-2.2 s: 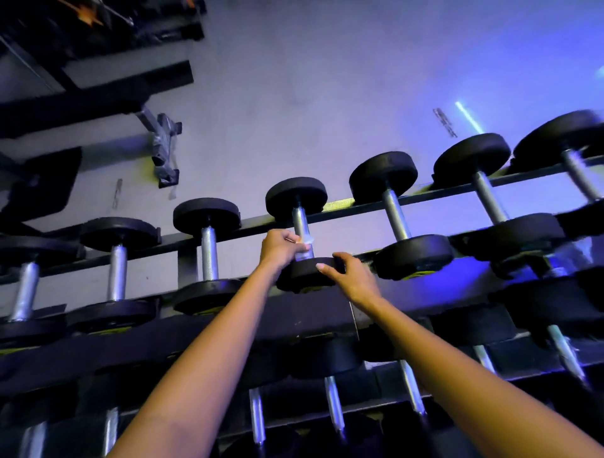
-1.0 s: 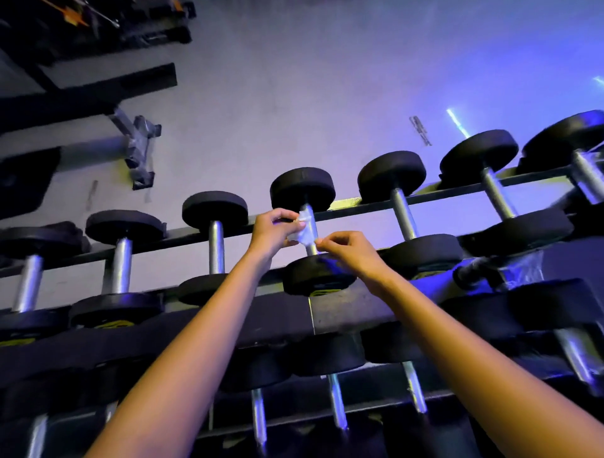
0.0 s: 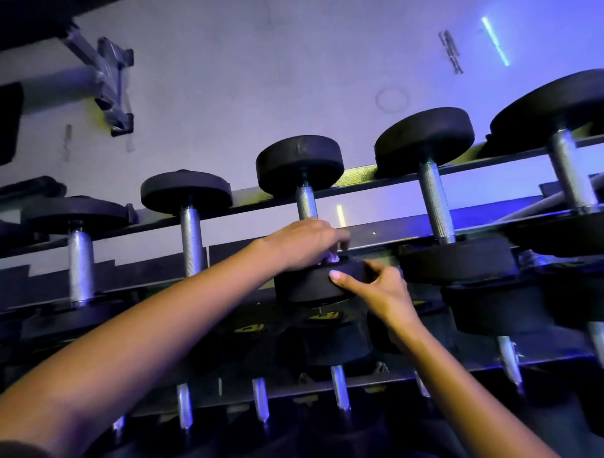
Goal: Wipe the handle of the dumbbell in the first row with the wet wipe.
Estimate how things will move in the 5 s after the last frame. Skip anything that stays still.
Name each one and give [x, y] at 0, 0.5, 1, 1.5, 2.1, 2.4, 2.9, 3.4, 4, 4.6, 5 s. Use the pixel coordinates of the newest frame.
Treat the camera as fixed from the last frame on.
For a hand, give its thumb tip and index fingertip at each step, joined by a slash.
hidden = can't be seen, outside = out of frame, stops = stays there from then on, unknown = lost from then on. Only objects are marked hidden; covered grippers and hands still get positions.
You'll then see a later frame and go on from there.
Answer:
white wet wipe: [331, 256] [302, 258] [304, 266] [303, 259] [311, 188] [298, 183] [302, 182] [303, 187] [307, 204] [312, 242] [309, 247]
left hand: [330, 247]/[343, 244] [299, 263]/[297, 244] [302, 267]/[301, 249] [298, 266]/[293, 252] [315, 192]/[309, 189] [300, 188]/[294, 189] [305, 187]/[303, 187] [309, 187]/[303, 188] [317, 208]/[310, 200] [321, 245]/[319, 239] [312, 246]/[309, 239]
right hand: [325, 274]/[342, 270] [327, 275]/[341, 271] [326, 275]/[340, 271] [328, 277]/[343, 273] [325, 272]/[345, 265] [327, 274]/[345, 274] [327, 274]/[345, 273] [326, 272]/[345, 269] [326, 272]/[349, 264] [325, 273]/[346, 265] [328, 274]/[351, 260]

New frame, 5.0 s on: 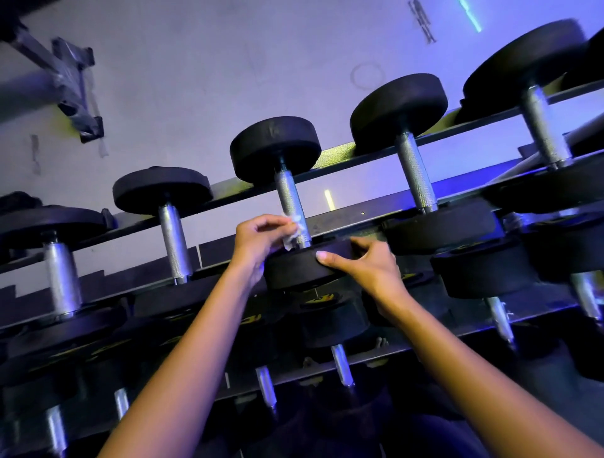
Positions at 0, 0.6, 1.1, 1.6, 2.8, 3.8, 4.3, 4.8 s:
white wet wipe: [293, 231] [281, 188] [291, 219] [304, 190] [290, 219] [289, 234] [324, 217] [429, 204]
left hand: [297, 230]/[293, 223] [277, 190]/[278, 187] [297, 216]/[292, 214] [314, 211]/[304, 211] [297, 219]/[286, 218] [303, 231]/[282, 226] [327, 211]/[331, 206] [426, 196]/[428, 190]
right hand: [312, 254]/[337, 240] [311, 254]/[338, 241] [311, 253]/[338, 240] [315, 252]/[349, 235] [309, 251]/[339, 238] [318, 252]/[338, 244] [371, 232]/[367, 241] [488, 215]/[476, 234]

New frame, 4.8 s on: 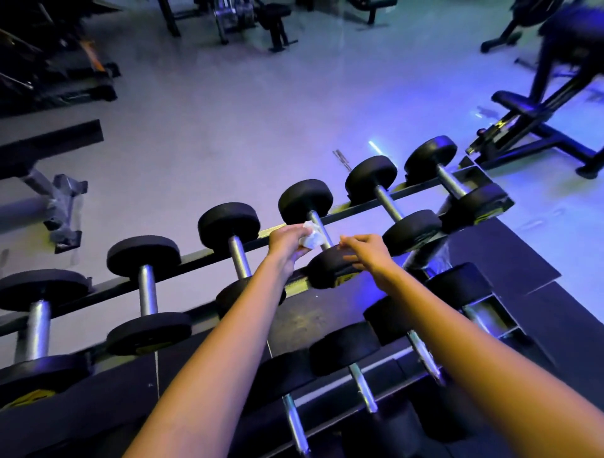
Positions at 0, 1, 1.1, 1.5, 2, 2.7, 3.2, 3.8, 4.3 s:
white wet wipe: [311, 236] [337, 243] [341, 245] [340, 243] [322, 250] [317, 258] [314, 211] [316, 220] [317, 213]
left hand: [310, 232]/[308, 227] [330, 249]/[339, 247] [338, 246]/[344, 248] [334, 247]/[343, 248] [330, 249]/[324, 255] [321, 264]/[322, 257] [318, 213]/[311, 214] [305, 221]/[306, 222] [321, 215]/[314, 206]
right hand: [340, 237]/[336, 248] [343, 252]/[354, 249] [343, 253]/[356, 248] [345, 251]/[355, 247] stops

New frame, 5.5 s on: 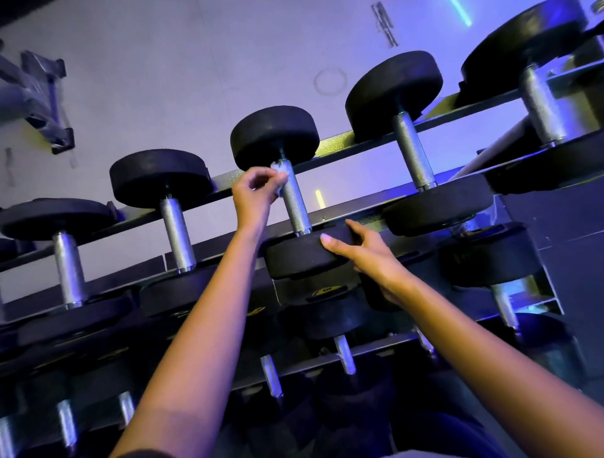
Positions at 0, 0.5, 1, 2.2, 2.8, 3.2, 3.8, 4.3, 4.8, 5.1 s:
white wet wipe: [279, 173] [271, 175] [285, 219] [299, 173] [307, 204] [298, 191] [285, 216] [277, 197] [273, 180] [282, 199]
left hand: [287, 179]/[281, 179] [277, 182]/[279, 180] [285, 209]/[284, 207] [302, 192]/[303, 188] [308, 212]/[303, 207] [292, 196]/[302, 186] [294, 214]/[292, 206] [278, 199]/[278, 191] [276, 185]/[274, 178] [286, 194]/[284, 188]

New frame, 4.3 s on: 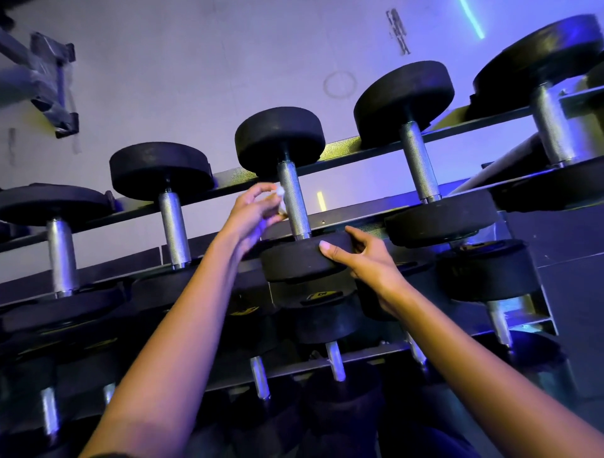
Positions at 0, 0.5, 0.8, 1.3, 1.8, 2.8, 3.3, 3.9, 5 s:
white wet wipe: [278, 198] [276, 181] [283, 201] [293, 164] [310, 220] [290, 216] [286, 211] [332, 210] [448, 183]
left hand: [280, 200]/[280, 192] [279, 186]/[277, 179] [288, 196]/[286, 190] [308, 190]/[305, 193] [316, 221]/[312, 219] [296, 218]/[289, 213] [289, 200]/[281, 210] [327, 189]/[331, 199] [449, 190]/[449, 188]
right hand: [319, 246]/[342, 223] [319, 243]/[343, 225] [319, 243]/[344, 225] [318, 242]/[344, 223] [317, 243]/[344, 223] [316, 244]/[342, 226] [322, 242]/[345, 224] [371, 230]/[373, 236] [475, 202]/[486, 200]

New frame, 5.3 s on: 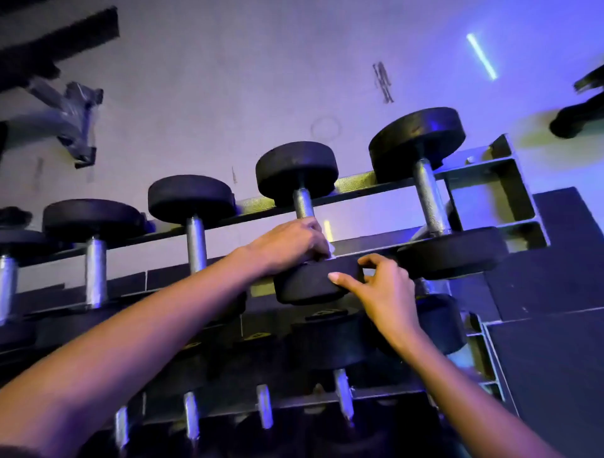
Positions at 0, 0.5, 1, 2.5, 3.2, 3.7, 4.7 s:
white wet wipe: [329, 249] [324, 256] [301, 256] [313, 196] [312, 187] [301, 241] [306, 208]
left hand: [319, 258]/[328, 258] [309, 254]/[320, 258] [300, 265]/[305, 253] [296, 205]/[301, 201] [319, 206]/[319, 203] [305, 243]/[299, 244] [309, 212]/[307, 202]

